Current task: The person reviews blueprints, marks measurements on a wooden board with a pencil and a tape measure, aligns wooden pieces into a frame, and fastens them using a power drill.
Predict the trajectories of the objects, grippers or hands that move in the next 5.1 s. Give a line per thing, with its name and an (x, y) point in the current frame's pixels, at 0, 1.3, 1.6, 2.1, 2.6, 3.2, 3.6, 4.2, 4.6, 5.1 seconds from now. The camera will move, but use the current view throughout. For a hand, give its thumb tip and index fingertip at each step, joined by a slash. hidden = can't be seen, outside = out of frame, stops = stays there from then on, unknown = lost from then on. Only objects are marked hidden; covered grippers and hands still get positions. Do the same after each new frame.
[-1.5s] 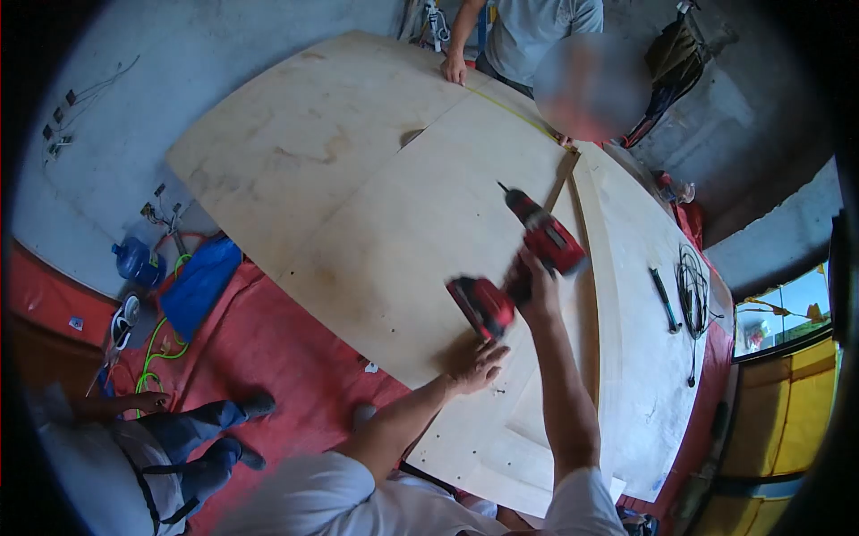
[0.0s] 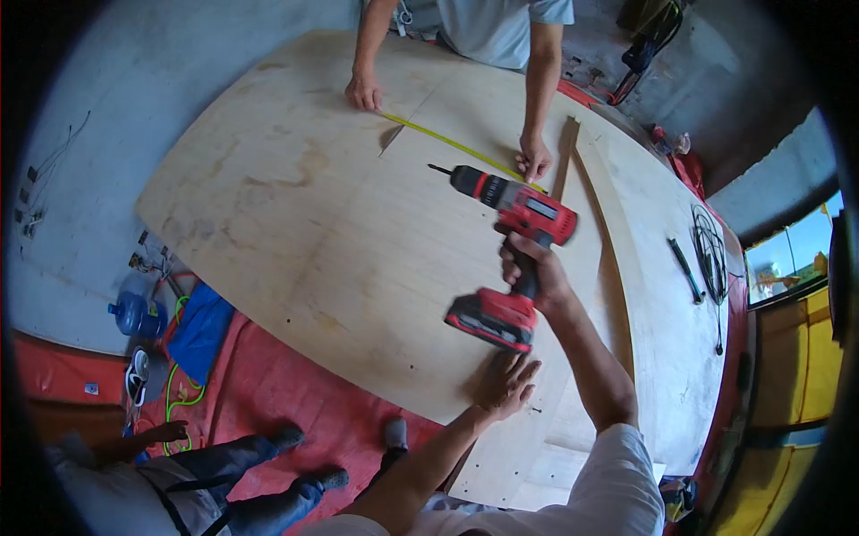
red cordless drill: (521, 241) (584, 490) (578, 491) (578, 489) (576, 483) (574, 484) (577, 485) (610, 468) (619, 442) (638, 445)
triangular wooden plank frame: (558, 335) (570, 358) stops
right hand: (514, 234)/(502, 230) (571, 508)/(579, 487) (567, 510)/(577, 492) (574, 499)/(574, 477) (573, 494)/(569, 470) (575, 496)/(568, 469) (576, 495)/(568, 467) (596, 487)/(605, 462) (605, 458)/(611, 436) (624, 460)/(629, 440)

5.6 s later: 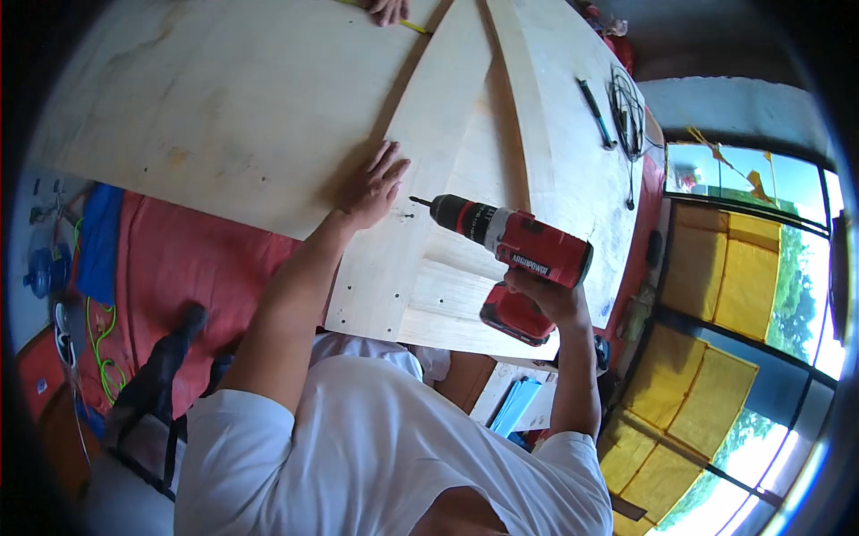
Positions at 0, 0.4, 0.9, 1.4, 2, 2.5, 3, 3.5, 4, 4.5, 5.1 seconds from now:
red cordless drill: (526, 255) (501, 247) (485, 237) (476, 227) (479, 223) (477, 223) (482, 228) (483, 225) (540, 223) (533, 218) (535, 214)
left hand: (397, 184)/(406, 160) (399, 184)/(405, 160) (398, 184)/(405, 161) (398, 184)/(404, 161) (398, 184)/(405, 161) (397, 184)/(403, 163) (399, 185)/(404, 161) (399, 185)/(405, 161) (399, 186)/(407, 157) (390, 86)/(376, 59) (409, 87)/(399, 55)
right hand: (510, 279)/(516, 250) (498, 269)/(500, 244) (487, 258)/(491, 236) (487, 249)/(489, 229) (489, 249)/(494, 230) (489, 249)/(489, 227) (495, 250)/(489, 227) (483, 254)/(483, 222) (531, 245)/(533, 233) (525, 240)/(526, 227) (526, 238)/(529, 227)

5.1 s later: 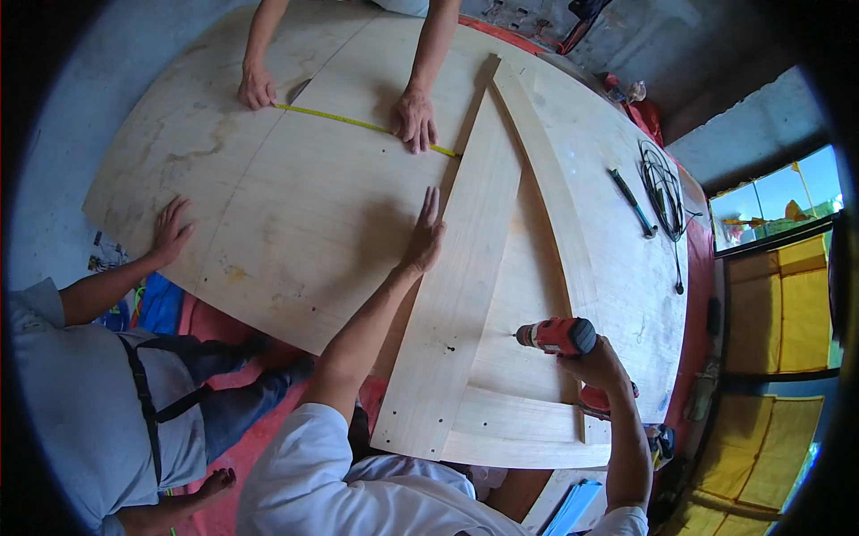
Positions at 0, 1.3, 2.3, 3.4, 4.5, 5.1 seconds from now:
red cordless drill: (566, 340) (564, 350) (627, 320) stops
triangular wooden plank frame: (494, 288) (493, 292) (491, 290) (496, 292) (496, 302) (511, 306)
left hand: (441, 220)/(429, 187) (433, 288)/(433, 266) (428, 319)/(426, 295) (428, 314)/(426, 291) (431, 324)/(438, 313) (425, 313)/(429, 290)
right hand: (562, 362)/(565, 349) (560, 370)/(563, 354) (626, 327)/(637, 299) (495, 364)/(506, 342) (474, 365)/(482, 342) (473, 369)/(485, 344)

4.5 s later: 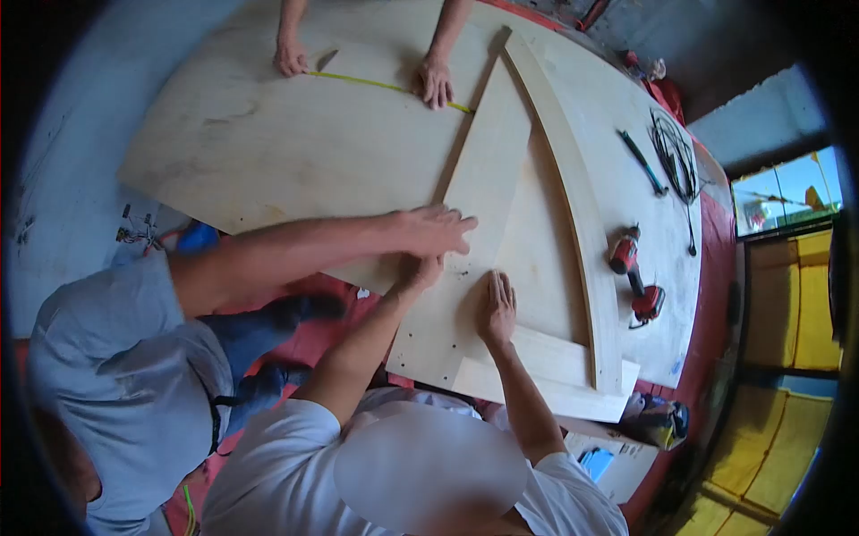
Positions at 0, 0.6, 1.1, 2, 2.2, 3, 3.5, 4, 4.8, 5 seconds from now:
left hand: (446, 251)/(454, 241) (443, 244)/(446, 222) (444, 244)/(445, 223) (444, 244)/(442, 221) (443, 242)/(437, 215) (427, 251)/(427, 239) stops
right hand: (486, 293)/(494, 272) (486, 298)/(497, 273) (461, 286)/(470, 267) (470, 300)/(484, 272) (469, 302)/(485, 274) (465, 276)/(466, 275) (459, 273)/(464, 273) stops

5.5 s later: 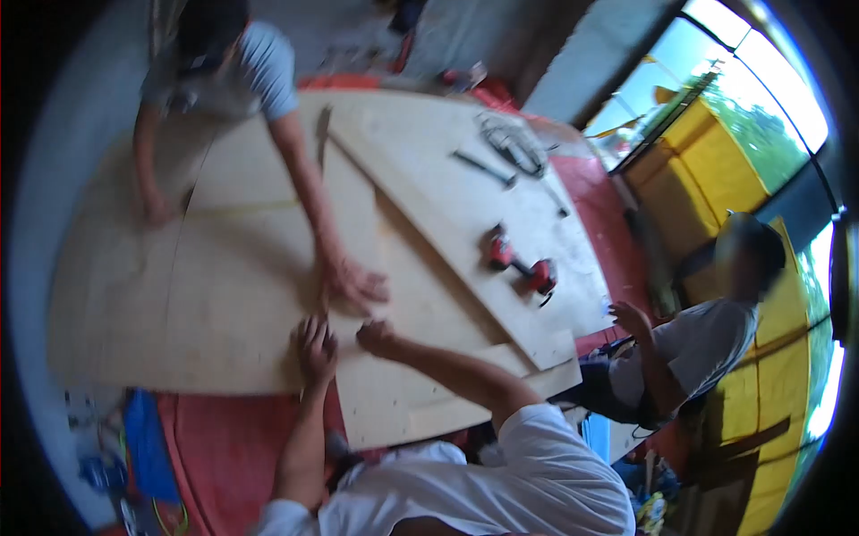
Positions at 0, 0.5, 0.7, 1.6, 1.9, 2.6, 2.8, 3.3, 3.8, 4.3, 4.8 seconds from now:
triangular wooden plank frame: (387, 281) (387, 281) (387, 281) (387, 286) (385, 280) (384, 279) (385, 279) (389, 287) (395, 307) (396, 291) (392, 280)
left hand: (335, 336)/(325, 319) (334, 334)/(323, 324) (333, 334)/(322, 324) (332, 335)/(325, 326) (332, 335)/(324, 326) (332, 335)/(323, 324) (333, 335)/(324, 325) (335, 321)/(322, 310) (335, 310)/(326, 293) stops
right hand: (365, 343)/(367, 341) (371, 344)/(376, 345) (379, 337)/(390, 323) (422, 368)/(418, 360) (420, 367)/(419, 359) (421, 366)/(421, 358) (421, 366)/(422, 357) (494, 404)/(509, 392) (480, 428)/(465, 420) (479, 409)/(467, 395) unknown

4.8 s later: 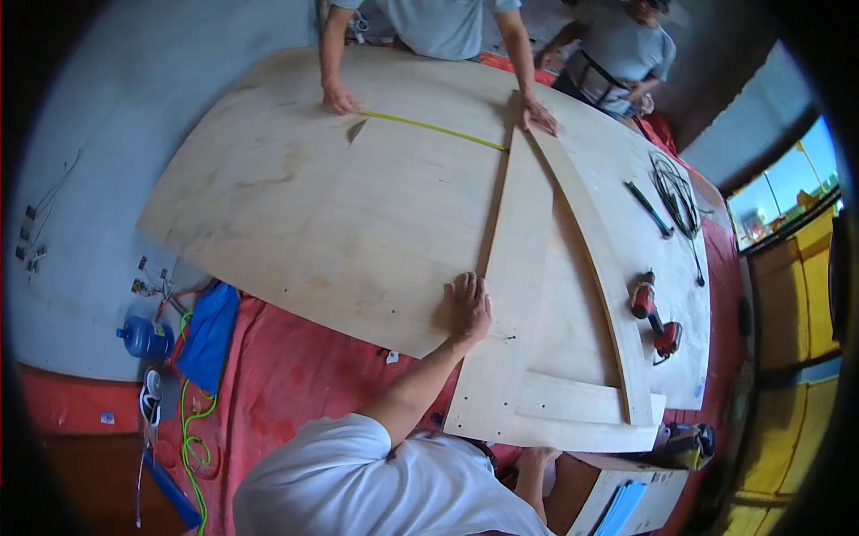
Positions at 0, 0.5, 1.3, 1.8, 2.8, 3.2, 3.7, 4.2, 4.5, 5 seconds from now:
red cordless drill: (652, 315) (652, 315) (652, 315) (652, 315) (652, 315) (652, 315) (652, 315) (658, 303) (629, 350) (578, 373)
left hand: (488, 296)/(479, 278) (488, 297)/(479, 277) (488, 297)/(479, 278) (488, 297)/(479, 278) (488, 297)/(480, 278) (500, 295)/(500, 274) (500, 286)/(500, 265) stops

